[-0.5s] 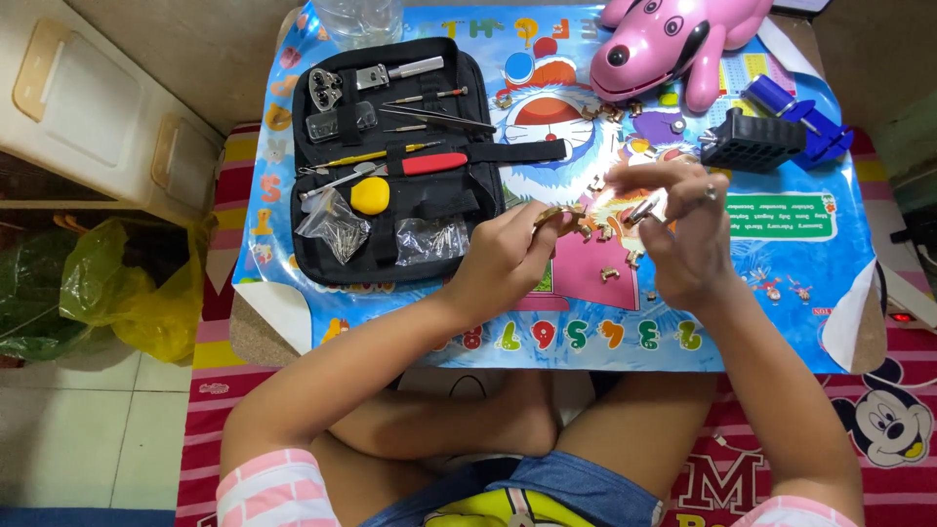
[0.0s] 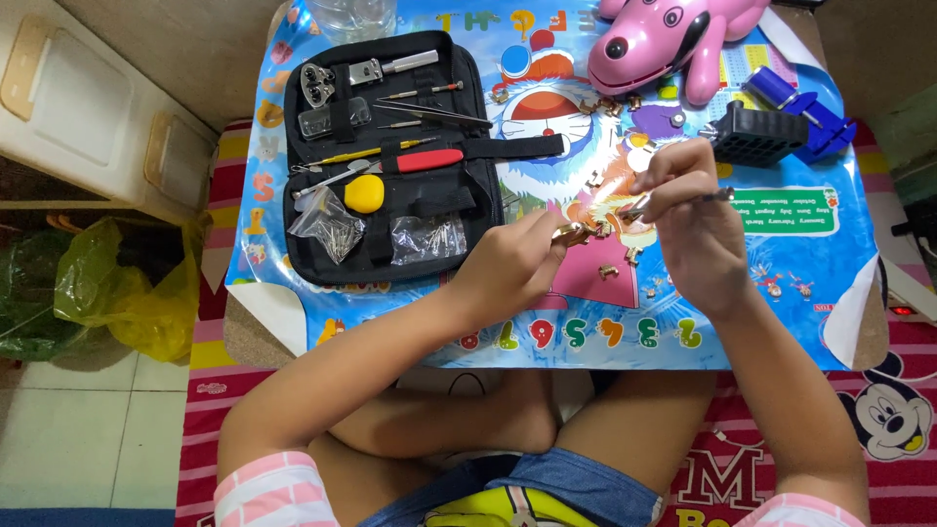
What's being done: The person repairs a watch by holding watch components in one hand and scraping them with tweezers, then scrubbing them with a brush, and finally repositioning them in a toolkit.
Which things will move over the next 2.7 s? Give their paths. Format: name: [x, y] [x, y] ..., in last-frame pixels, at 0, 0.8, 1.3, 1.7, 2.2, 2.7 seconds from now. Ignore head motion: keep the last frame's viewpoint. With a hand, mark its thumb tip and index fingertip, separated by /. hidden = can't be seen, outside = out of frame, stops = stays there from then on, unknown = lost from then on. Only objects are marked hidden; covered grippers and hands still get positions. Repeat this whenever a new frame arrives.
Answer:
metal tweezers: [676, 203] [672, 202] [671, 202] [671, 201] [622, 203] [734, 292]
left hand: [567, 239]/[568, 230] [565, 241]/[569, 234] [566, 243]/[569, 234] [567, 243]/[569, 234] [561, 249]/[558, 235] [566, 260]/[560, 254]
right hand: [676, 204]/[645, 223] [672, 201]/[635, 211] [673, 201]/[636, 211] [676, 198]/[638, 210] [562, 187]/[563, 180] [332, 127]/[358, 122]

